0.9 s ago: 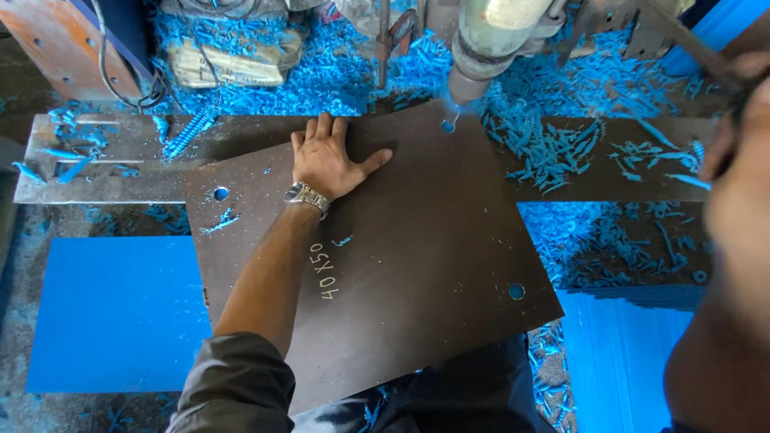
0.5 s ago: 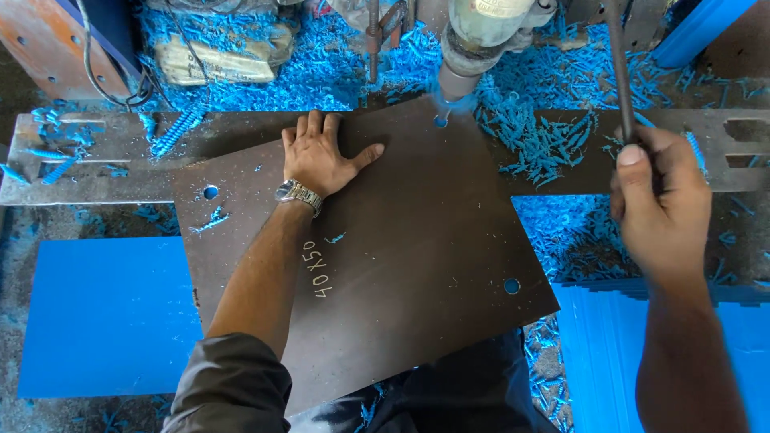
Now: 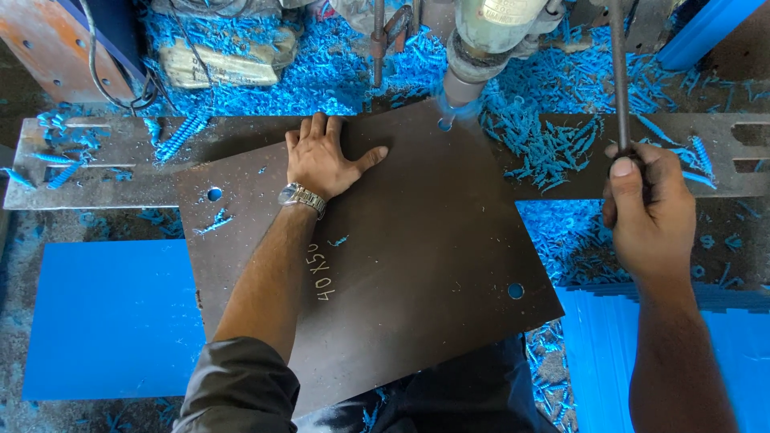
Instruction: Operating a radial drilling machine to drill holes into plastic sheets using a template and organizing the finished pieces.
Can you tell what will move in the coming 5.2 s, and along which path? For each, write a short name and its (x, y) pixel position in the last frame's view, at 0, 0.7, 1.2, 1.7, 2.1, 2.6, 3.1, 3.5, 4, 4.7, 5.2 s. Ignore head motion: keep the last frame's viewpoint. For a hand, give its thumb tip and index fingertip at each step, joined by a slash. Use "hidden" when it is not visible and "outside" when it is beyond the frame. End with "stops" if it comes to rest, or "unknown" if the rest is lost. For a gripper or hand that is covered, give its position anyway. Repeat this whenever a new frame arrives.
metal drill feed lever: (620, 78) (589, 75) (592, 72) (582, 71) (585, 66) (582, 63) (578, 58) (579, 58) (577, 55) (573, 47) hidden
left hand: (385, 155)/(333, 113) (385, 155)/(340, 115) (387, 154)/(343, 114) (387, 155)/(343, 115) (386, 154)/(342, 116) (387, 155)/(343, 117) (387, 154)/(344, 117) (389, 154)/(344, 111) (388, 155)/(347, 113) stops
right hand: (618, 164)/(617, 159) (565, 149)/(572, 152) (564, 144)/(567, 148) (547, 128)/(557, 129) (546, 126)/(558, 123) (541, 118)/(558, 114) (539, 110)/(558, 104) (536, 107)/(562, 99) (536, 98)/(566, 86) (541, 78)/(581, 51) (544, 70)/(552, 33)

